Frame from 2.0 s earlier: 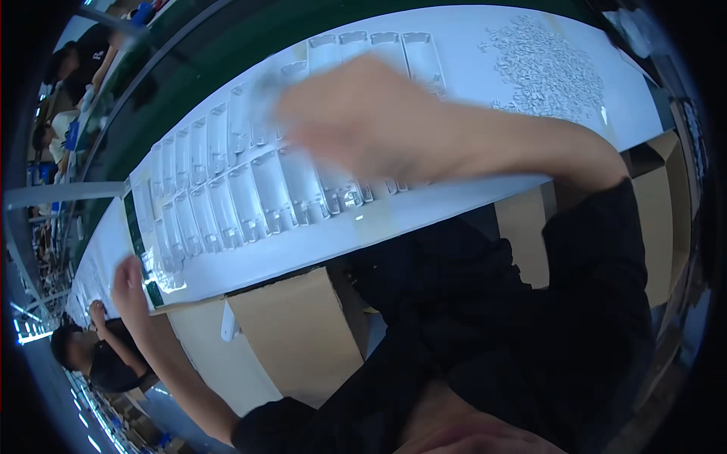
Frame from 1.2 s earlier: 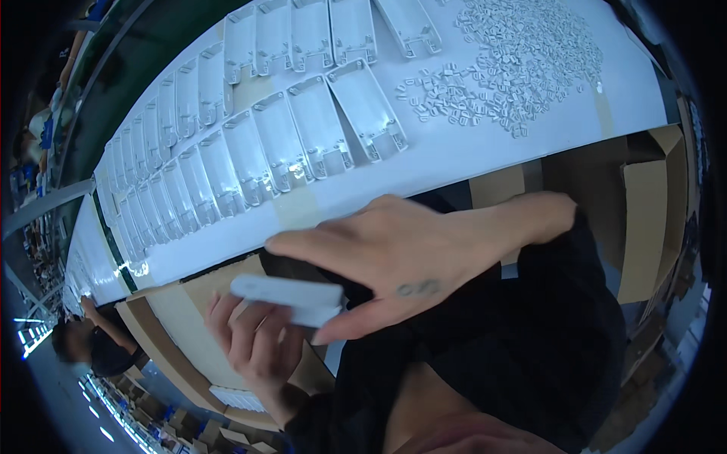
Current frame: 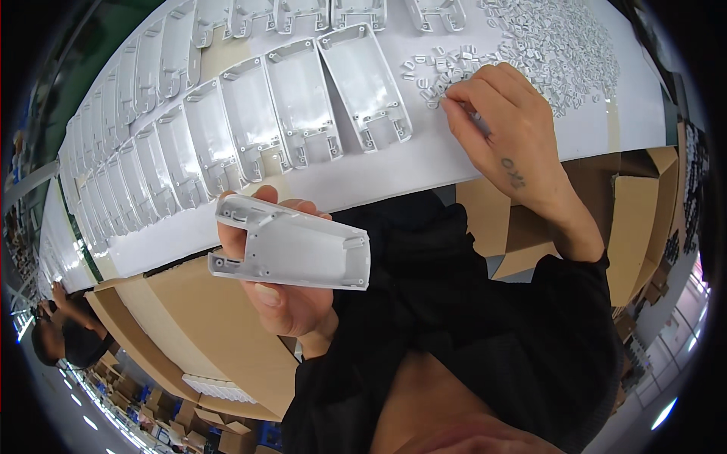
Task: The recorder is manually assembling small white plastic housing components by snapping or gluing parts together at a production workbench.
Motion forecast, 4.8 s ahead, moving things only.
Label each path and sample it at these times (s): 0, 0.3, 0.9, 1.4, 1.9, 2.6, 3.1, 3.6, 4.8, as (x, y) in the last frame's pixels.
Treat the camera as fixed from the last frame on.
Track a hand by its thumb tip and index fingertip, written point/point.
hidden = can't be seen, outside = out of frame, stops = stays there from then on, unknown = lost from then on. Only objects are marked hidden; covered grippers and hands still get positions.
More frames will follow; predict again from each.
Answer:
white plastic housing shell: (293, 246) (286, 233) (313, 149) (351, 179) (361, 179) (424, 241) (291, 231) (268, 233) (370, 172)
left hand: (259, 305)/(215, 195) (251, 280)/(215, 189) (283, 171)/(271, 91) (352, 199)/(315, 97) (376, 202)/(330, 90) (378, 299)/(369, 185) (278, 288)/(262, 183) (263, 292)/(259, 174) (336, 200)/(357, 125)
right hand: (458, 106)/(458, 103) (464, 111)/(463, 108) (384, 137)/(371, 131) (363, 163)/(348, 153) (377, 167)/(355, 161) (463, 274)/(456, 285) (468, 80)/(458, 72) (438, 74)/(435, 74) (397, 126)/(390, 119)

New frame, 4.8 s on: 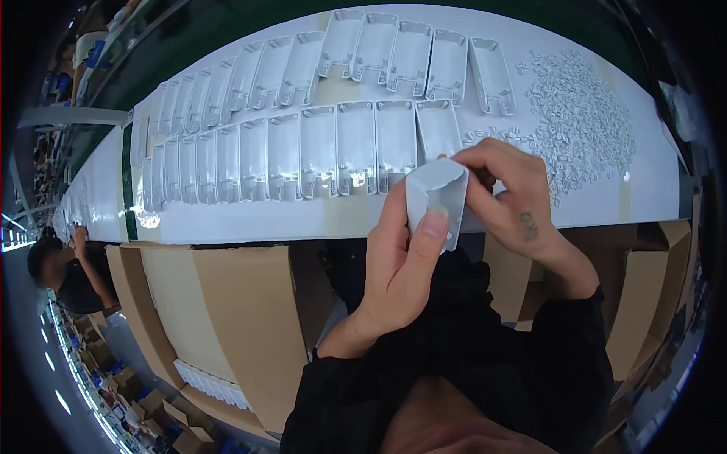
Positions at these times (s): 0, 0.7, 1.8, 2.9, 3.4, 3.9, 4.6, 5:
white plastic housing shell: (437, 199) (391, 149) outside hidden hidden hidden hidden hidden
white plastic housing shell: (492, 76) (492, 76) (492, 76) (323, 147) (315, 155) (323, 150) (406, 139) (425, 140)
left hand: (417, 208)/(434, 165) (351, 145)/(381, 105) (357, 157)/(322, 93) (322, 165)/(339, 115) (301, 172)/(309, 130) (302, 174)/(315, 128) (407, 165)/(406, 124) (419, 171)/(417, 126)
right hand: (459, 173)/(456, 167) (421, 212)/(414, 212) (468, 37)/(468, 45) (495, 103)/(491, 93) (478, 141)/(476, 137) (481, 144)/(483, 143) (450, 198)/(447, 195) (458, 215)/(451, 207)

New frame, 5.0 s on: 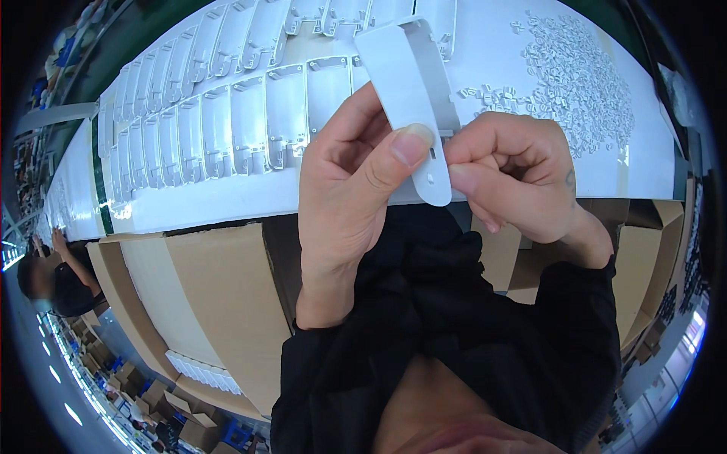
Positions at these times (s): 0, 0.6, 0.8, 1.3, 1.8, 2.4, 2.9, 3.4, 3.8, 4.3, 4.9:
white plastic housing shell: (410, 102) (411, 154) (436, 187) (448, 175) (462, 216) (359, 198) (375, 186) (388, 146) (430, 158) (444, 140) (414, 68)
small white plastic button: hidden hidden hidden hidden hidden hidden (474, 97) (455, 96) (452, 109) (446, 135) (414, 53)
left hand: (403, 136)/(401, 84) (430, 198)/(355, 112) (435, 251)/(439, 206) (450, 207)/(462, 190) (437, 224)/(443, 195) (333, 209)/(349, 166) (340, 211)/(352, 161) (383, 178)/(361, 124) (441, 192)/(405, 119) (453, 179)/(419, 106) (448, 106)/(396, 48)
right hand: (451, 187)/(442, 178) (468, 213)/(460, 201) (478, 205)/(471, 197) (490, 198)/(487, 192) (499, 212)/(497, 209) (482, 113)/(478, 106) (488, 106)/(488, 104) (472, 112)/(470, 112) (451, 143)/(440, 141) (468, 150)/(459, 143) (437, 53)/(434, 63)

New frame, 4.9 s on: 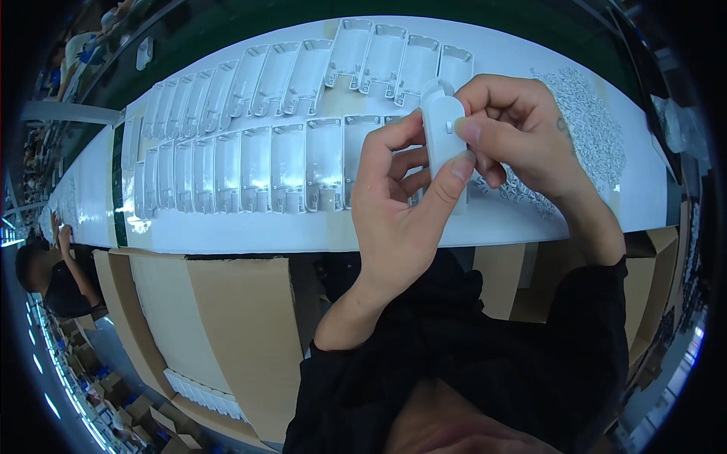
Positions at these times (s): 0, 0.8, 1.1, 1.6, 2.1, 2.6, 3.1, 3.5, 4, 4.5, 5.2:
white plastic housing shell: (445, 136) outside hidden hidden hidden (137, 68) stops
white plastic housing shell: (448, 161) (448, 161) (443, 163) (456, 226) (439, 230) (473, 235) (497, 174) (501, 171) (480, 181) (445, 196) (461, 211)
left hand: (472, 171)/(430, 116) (477, 248)/(480, 240) (460, 255)/(457, 258) (447, 238)/(453, 211) (439, 252)/(433, 207) (478, 238)/(471, 203) (497, 208)/(482, 181) (505, 203)/(483, 181) (426, 205)/(411, 169) (450, 202)/(445, 162) (476, 241)/(454, 181)
right hand: (466, 128)/(462, 135) outside (460, 138)/(471, 132) (492, 207)/(499, 205) (483, 152)/(483, 153) (502, 204)/(495, 184) (499, 149)/(498, 140) (509, 141)/(506, 127) (496, 186)/(487, 181) (468, 242)/(462, 242) (474, 275)/(473, 268)

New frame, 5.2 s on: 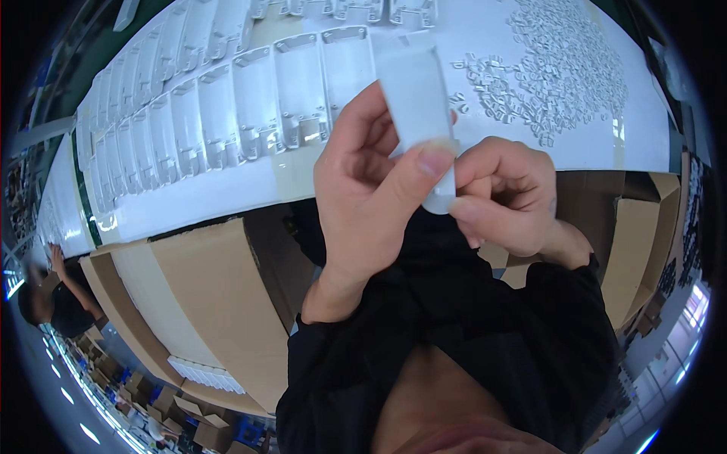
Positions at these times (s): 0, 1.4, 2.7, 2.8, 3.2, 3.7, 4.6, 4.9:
white plastic housing shell: (418, 116) (389, 186) (452, 123) (461, 61) outside hidden hidden hidden
white plastic housing shell: (413, 11) (413, 11) (413, 11) (413, 11) (413, 11) (464, 59) (442, 152) (443, 152)
left hand: (447, 155)/(406, 82) (376, 217)/(366, 153) (458, 162)/(432, 111) (469, 163)/(444, 113) (477, 179)/(468, 132) (419, 133)/(438, 98) (438, 169)/(432, 126) (440, 171)/(436, 126)
right hand: (453, 205)/(450, 196) (467, 101)/(466, 97) (470, 103)/(466, 112) (465, 11)/(467, 29) outside (472, 18)/(462, 10) (492, 49)/(493, 48) (489, 35)/(494, 38)

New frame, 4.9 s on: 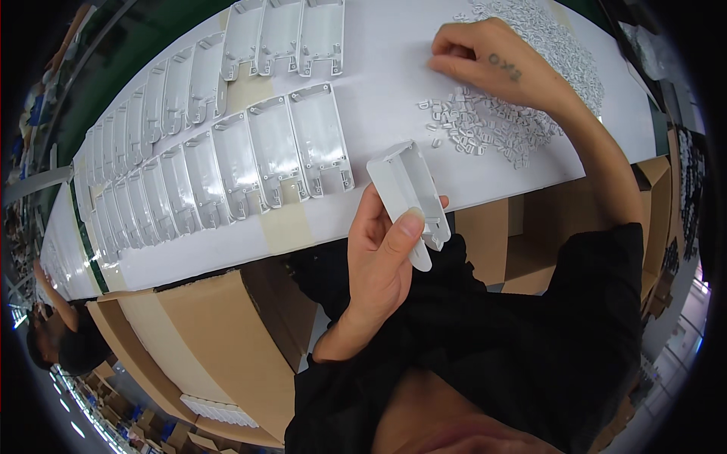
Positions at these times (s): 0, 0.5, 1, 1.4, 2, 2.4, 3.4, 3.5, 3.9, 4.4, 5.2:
white plastic housing shell: (410, 201) (406, 190) (400, 158) (410, 160) (422, 164) (405, 161) (430, 190) (430, 193) (443, 183) (428, 215) (402, 268)
left hand: (410, 217)/(407, 170) (409, 204)/(408, 161) (404, 164)/(406, 131) (420, 167)/(409, 124) (440, 166)/(424, 118) (429, 163)/(409, 117) (438, 211)/(440, 213) (436, 210)/(437, 213) (440, 211)/(439, 211) (477, 167)/(468, 152) (385, 247)/(410, 205)
right hand: (452, 66)/(457, 69) (457, 65)/(459, 63) (446, 201)/(443, 202) (450, 208)/(448, 210) (450, 217)/(448, 217) (439, 219)/(439, 213) (469, 209)/(468, 206) (467, 212)/(467, 209) (471, 199)/(467, 193) (438, 180)/(427, 175) (478, 133)/(473, 123)

